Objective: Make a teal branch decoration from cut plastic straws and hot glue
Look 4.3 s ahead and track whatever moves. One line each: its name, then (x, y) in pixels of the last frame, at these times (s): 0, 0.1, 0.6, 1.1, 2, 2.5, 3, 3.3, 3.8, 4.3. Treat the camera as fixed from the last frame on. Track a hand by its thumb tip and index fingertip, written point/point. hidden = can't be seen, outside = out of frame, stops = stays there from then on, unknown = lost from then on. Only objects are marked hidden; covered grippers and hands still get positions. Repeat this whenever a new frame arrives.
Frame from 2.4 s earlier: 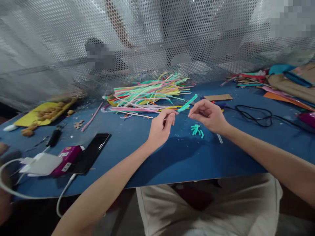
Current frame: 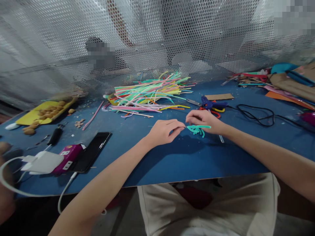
teal forked branch on thin wire stem: (196, 128) (199, 129) (200, 133) (200, 133) (195, 129) (199, 133) (196, 131) (187, 125) (185, 124) (185, 116)
left hand: (181, 129)/(184, 128) (182, 131)/(185, 130) (184, 134)/(186, 133) (184, 134)/(186, 134) (180, 128)/(182, 128) (182, 132)/(184, 131) (180, 129)/(182, 129) (174, 123)/(175, 123) (175, 122)/(177, 120) (180, 118)/(179, 115)
right hand: (188, 120)/(188, 123) (187, 127)/(186, 129) (189, 128)/(186, 130) (190, 127)/(185, 125) (193, 113)/(192, 112) (195, 109)/(197, 107) (194, 115)/(195, 112) (192, 117)/(186, 119) (186, 125)/(187, 127) (186, 117)/(187, 120)

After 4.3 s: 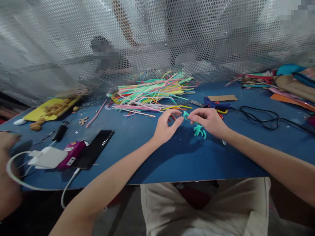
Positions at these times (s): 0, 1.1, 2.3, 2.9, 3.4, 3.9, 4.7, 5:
teal forked branch on thin wire stem: (187, 116) (186, 118) (187, 117) (188, 117) (188, 118) (188, 119) (194, 107) (206, 96)
left hand: (182, 118)/(181, 115) (184, 120)/(182, 122) (184, 120)/(182, 115) (186, 121)/(182, 111) (184, 121)/(184, 117) (184, 120)/(184, 117) (183, 120)/(181, 119) (184, 123)/(184, 121)
right hand: (188, 118)/(189, 121) (186, 122)/(188, 124) (190, 118)/(191, 121) (190, 116)/(190, 118) (188, 120)/(189, 120) (188, 120)/(188, 120) (197, 106)/(197, 109) (210, 95)/(209, 98)

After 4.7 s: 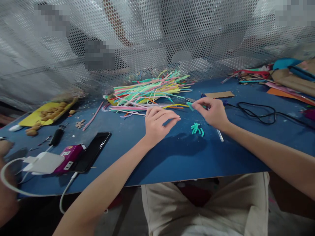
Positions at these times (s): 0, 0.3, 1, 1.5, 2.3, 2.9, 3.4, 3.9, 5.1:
teal forked branch on thin wire stem: (190, 106) (202, 94) (192, 103) (192, 104) (191, 105) (188, 109) (187, 110) (191, 105) (195, 103)
right hand: (193, 105)/(193, 108) (206, 93)/(205, 96) (196, 103)/(196, 106) (196, 104)/(195, 107) (194, 104)/(194, 107) (192, 109)/(191, 111) (191, 110)/(191, 112) (193, 102)/(195, 110) (199, 100)/(201, 110)

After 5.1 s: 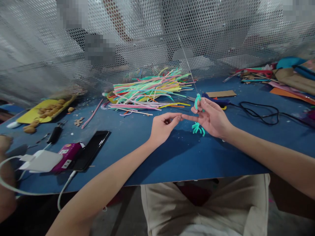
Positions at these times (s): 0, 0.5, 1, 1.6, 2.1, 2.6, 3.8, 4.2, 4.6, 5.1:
teal forked branch on thin wire stem: (197, 102) (198, 101) (198, 101) (199, 100) (199, 102) (201, 102) (191, 128) (196, 134) (197, 135) (193, 135)
left hand: (181, 117)/(182, 116) (181, 117)/(182, 116) (181, 118)/(182, 116) (182, 119)/(184, 118) (180, 117)/(181, 115) (182, 120)/(184, 118) (179, 114)/(181, 112) (185, 119)/(188, 116) (185, 120)/(189, 117) (182, 115)/(184, 117)
right hand: (202, 99)/(203, 109) (202, 98)/(203, 109) (202, 98)/(204, 109) (202, 98)/(204, 108) (202, 99)/(205, 108) (203, 99)/(208, 108) (192, 112)/(191, 111) (189, 118)/(188, 117) (189, 117)/(191, 117) (204, 97)/(189, 101)

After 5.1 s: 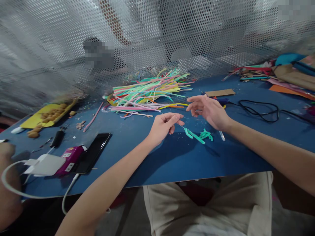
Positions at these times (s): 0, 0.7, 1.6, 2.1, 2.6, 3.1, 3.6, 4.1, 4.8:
teal forked branch on thin wire stem: (193, 135) (186, 146) (191, 157) (190, 159) (188, 159) (190, 152) (191, 156) (189, 145) (190, 150)
left hand: (181, 115)/(183, 117) (185, 121)/(186, 121) (194, 138)/(192, 135) (194, 136)/(189, 136) (192, 135)/(187, 134) (191, 133)/(189, 127) (192, 132)/(188, 133) (187, 125)/(186, 122) (189, 130)/(187, 130)
right hand: (203, 97)/(188, 102) (188, 119)/(190, 121) (191, 138)/(191, 124) (191, 138)/(191, 124) (189, 135)/(191, 126) (189, 131)/(191, 125) (187, 124)/(189, 127) (188, 121)/(190, 126) (188, 128)/(189, 133)

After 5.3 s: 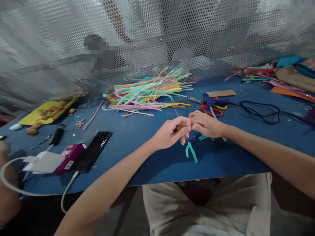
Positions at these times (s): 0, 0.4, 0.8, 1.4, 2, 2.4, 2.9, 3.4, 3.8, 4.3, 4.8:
teal forked branch on thin wire stem: (191, 151) (191, 149) (189, 133) (186, 112) (190, 107) (189, 106) (189, 105) (190, 103) (189, 105) stops
left hand: (191, 129)/(188, 130) (190, 127)/(187, 128) (177, 112)/(178, 115) (166, 106)/(162, 107) (184, 121)/(183, 113) (180, 120)/(182, 117) (177, 118)/(178, 118) (175, 115)/(174, 114) (178, 118)/(178, 118) stops
right hand: (191, 129)/(190, 134) (192, 124)/(190, 132) (189, 125)/(189, 131) (189, 117)/(191, 122) (192, 109)/(191, 117) (191, 109)/(191, 117) (191, 109)/(189, 116) (193, 106)/(192, 114) (191, 108)/(190, 115) (190, 111)/(189, 118) (190, 111)/(188, 117)

